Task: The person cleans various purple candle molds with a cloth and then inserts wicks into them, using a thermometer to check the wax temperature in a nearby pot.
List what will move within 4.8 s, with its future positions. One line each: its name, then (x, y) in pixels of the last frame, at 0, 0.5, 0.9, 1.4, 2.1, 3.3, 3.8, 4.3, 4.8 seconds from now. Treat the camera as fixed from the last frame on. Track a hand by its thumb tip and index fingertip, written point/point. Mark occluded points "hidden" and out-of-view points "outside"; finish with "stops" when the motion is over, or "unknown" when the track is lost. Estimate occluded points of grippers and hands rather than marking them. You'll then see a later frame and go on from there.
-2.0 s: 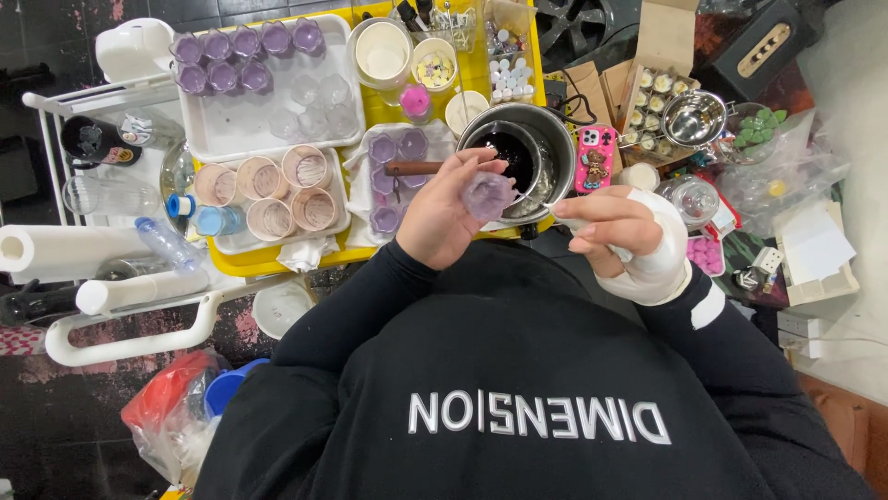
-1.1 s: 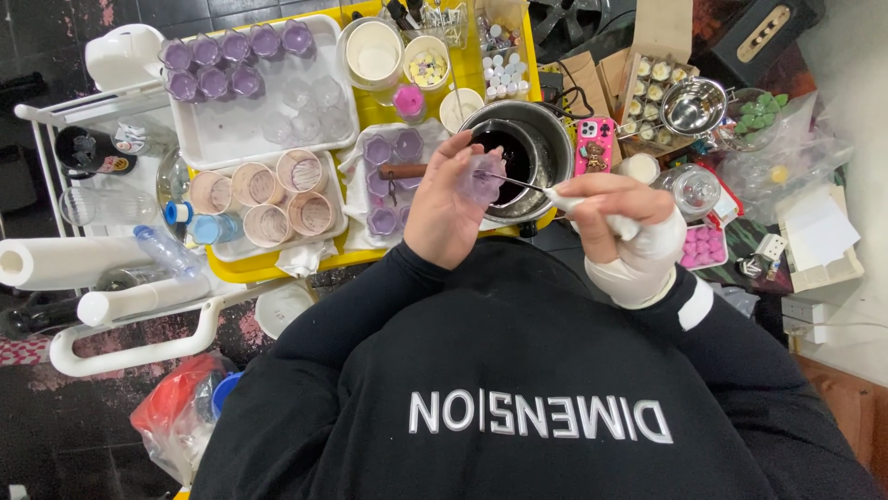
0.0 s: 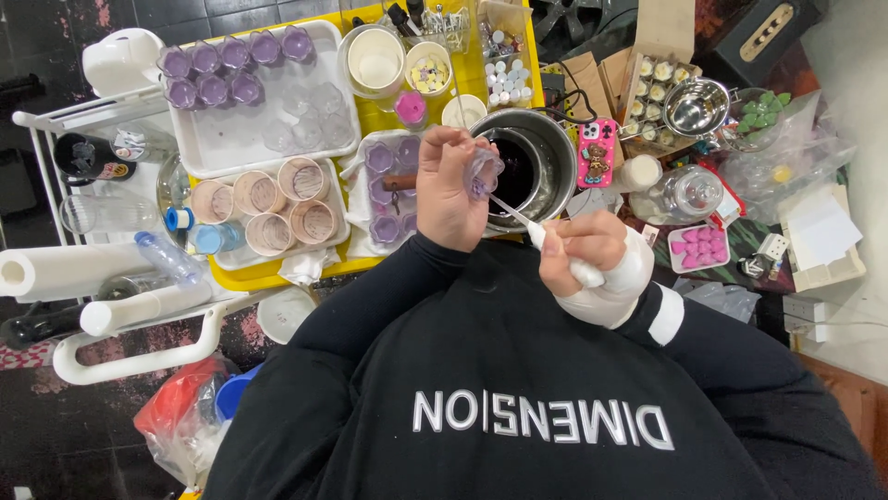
translucent purple flower-shaped candle mold: (483, 174) (485, 157) (482, 185) (500, 227) (499, 221) (494, 223) (491, 210) (486, 199) (483, 190)
white-handled metal spatula: (540, 235) (555, 198) (557, 195) (570, 209) (575, 193) (579, 185) (570, 195) stops
left hand: (466, 145)/(454, 136) (449, 136)/(476, 120) (459, 142)/(502, 177) (507, 191)/(513, 226) (506, 190)/(505, 227) (500, 190)/(495, 225) (490, 179)/(493, 209) (476, 167)/(480, 180) (467, 168)/(478, 169)
right hand: (546, 237)/(570, 244) (550, 203)/(584, 202) (572, 204)/(574, 192) (594, 217)/(592, 220) (590, 209)/(606, 192) (591, 193)/(617, 168) (582, 207)/(612, 185) (584, 201)/(619, 188) (603, 172)/(618, 174)

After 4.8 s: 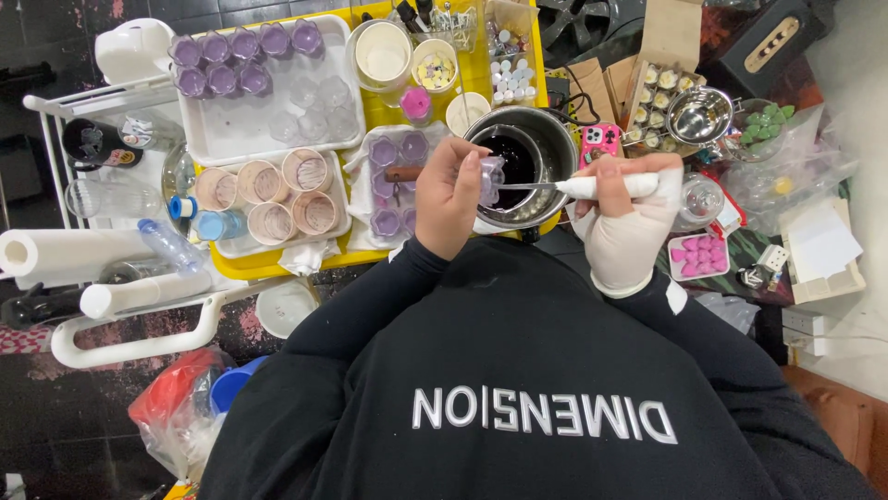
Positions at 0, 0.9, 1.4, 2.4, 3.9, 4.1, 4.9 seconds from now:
translucent purple flower-shaped candle mold: (488, 181) (437, 198) (414, 206) (411, 207) (392, 192) (390, 194) (401, 196)
white-handled metal spatula: (572, 186) (551, 186) (544, 179) (547, 154) (511, 165) (532, 160) (540, 168)
left hand: (473, 158)/(484, 159) (406, 168)/(430, 169) (393, 169)/(414, 169) (388, 171)/(406, 162) (384, 146)/(405, 155) (384, 148)/(402, 155) (392, 156)/(416, 159)
right hand: (609, 163)/(624, 166) (545, 199)/(545, 190) (541, 192)/(537, 180) (556, 161)/(562, 154) (514, 172)/(518, 160) (537, 161)/(539, 150) (548, 168)/(549, 162)

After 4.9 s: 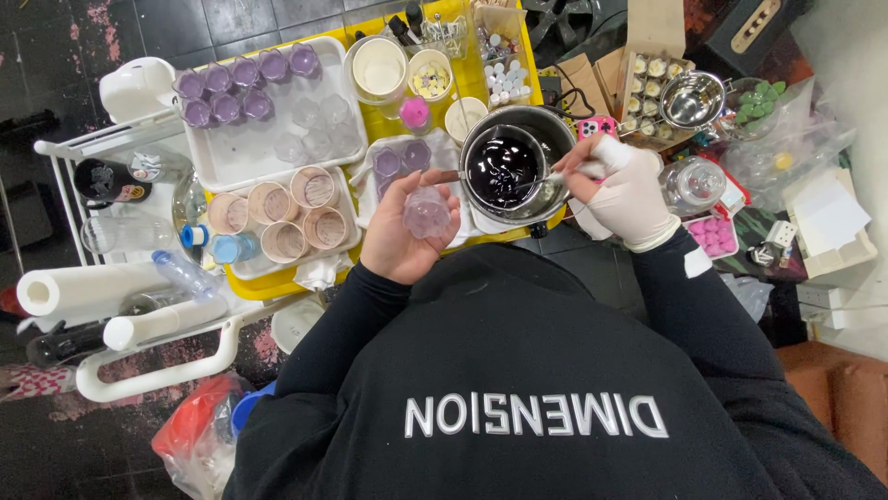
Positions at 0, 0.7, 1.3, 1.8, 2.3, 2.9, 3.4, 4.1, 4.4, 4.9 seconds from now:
translucent purple flower-shaped candle mold: (426, 214) (419, 210) (430, 204) (440, 199) (453, 179) (486, 173) (496, 172) (490, 161) (495, 165) (504, 171)
white-handled metal spatula: (561, 175) (579, 150) (594, 166) (619, 163) (655, 142) (550, 211) (548, 210) (529, 213) (539, 211) (555, 238)
left hand: (414, 175)/(438, 176) (400, 178)/(410, 175) (413, 169)/(423, 168) (424, 166)/(436, 163) (428, 153)/(440, 153) (453, 129)/(488, 125) (468, 126)/(490, 127) (469, 118)/(494, 113) (473, 116)/(498, 126) (479, 116)/(493, 144)
right hand: (569, 174)/(569, 168) (607, 140)/(623, 132) (626, 159)/(639, 141) (650, 142)/(670, 133) (706, 120)/(732, 121) (551, 259)/(565, 235) (551, 265)/(562, 252) (523, 266)/(539, 253) (538, 270)/(552, 250) (554, 297)/(566, 271)

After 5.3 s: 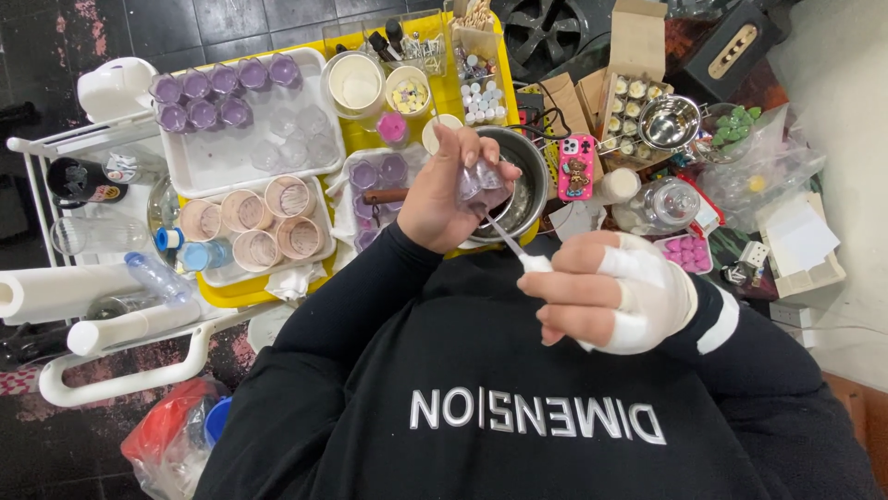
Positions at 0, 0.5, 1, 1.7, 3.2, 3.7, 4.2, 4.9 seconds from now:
translucent purple flower-shaped candle mold: (483, 185) (489, 178) (489, 170) (476, 166) (486, 170) (499, 175) (483, 178) (499, 188)
white-handled metal spatula: (533, 264) (533, 233) (528, 246) (530, 239) (548, 258) (552, 243) (548, 236) (540, 258)
left hand: (435, 125)/(467, 162) (448, 126)/(485, 156) (474, 123)/(489, 155) (431, 93)/(465, 135) (430, 101)/(475, 135) (456, 115)/(494, 138) (446, 108)/(478, 134) (468, 116)/(498, 149)
right hand: (529, 322)/(548, 302) (529, 286)/(543, 274) (525, 296)/(539, 285) (524, 287)/(543, 280) (552, 316)/(572, 300) (549, 281)/(572, 269) (546, 279)/(572, 272) (535, 315)/(552, 302)

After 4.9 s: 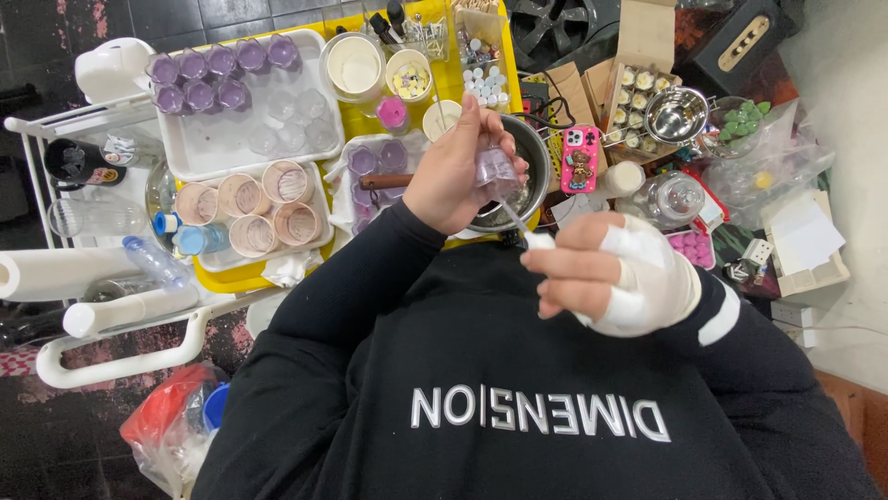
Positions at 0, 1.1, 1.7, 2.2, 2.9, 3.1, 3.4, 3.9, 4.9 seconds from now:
translucent purple flower-shaped candle mold: (497, 172) (470, 162) (463, 160) (462, 161) (463, 168) (472, 152) (461, 158) (467, 156) (488, 145)
white-handled metal spatula: (536, 242) (540, 234) (523, 239) (495, 237) (508, 236) (536, 226) (515, 205) (511, 212) (519, 209)
left hand: (465, 97)/(496, 132) (401, 105)/(450, 124) (398, 98)/(444, 122) (417, 91)/(455, 121) (432, 102)/(467, 124) (444, 125)/(468, 115) (452, 115)/(467, 118) (422, 95)/(464, 125) (460, 82)/(490, 119)
right hand: (530, 300)/(547, 285) (547, 276)/(571, 271) (524, 293)/(543, 279) (490, 288)/(502, 280) (510, 289)/(528, 276) (542, 269)/(568, 264) (515, 249)/(541, 239) (508, 265)/(524, 251) (516, 269)/(530, 248)

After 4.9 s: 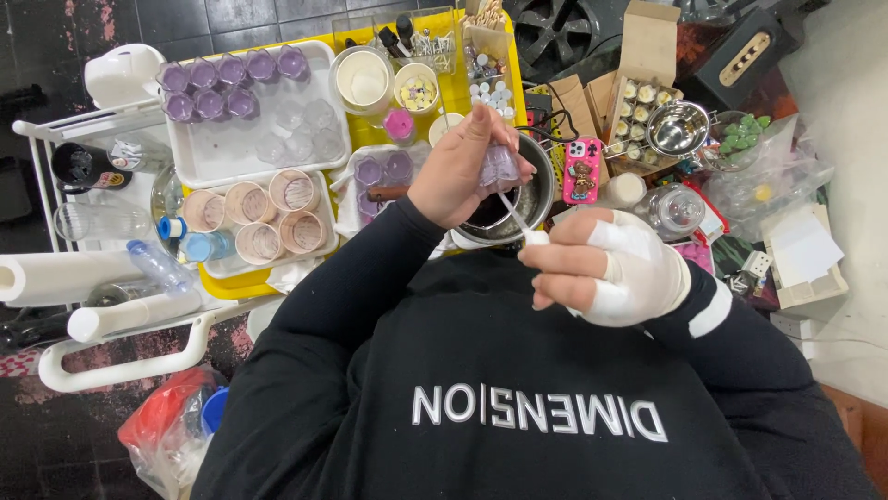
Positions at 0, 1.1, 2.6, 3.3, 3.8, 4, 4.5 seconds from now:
translucent purple flower-shaped candle mold: (499, 168) (486, 161) (482, 166) (478, 164) (475, 161) (476, 159) (487, 166)
white-handled metal spatula: (533, 237) (542, 246) (545, 251) (549, 229) (554, 240) (543, 205) (535, 206)
left hand: (474, 106)/(502, 142) (442, 92)/(477, 131) (431, 101)/(470, 138) (428, 98)/(466, 131) (426, 98)/(463, 128) (426, 98)/(465, 128) (477, 122)/(491, 128)
right hand: (527, 296)/(544, 278) (536, 297)/(560, 289) (548, 298)/(576, 295) (551, 270)/(577, 263) (564, 284)/(590, 274) (547, 245)/(570, 237) (527, 255)/(549, 246)

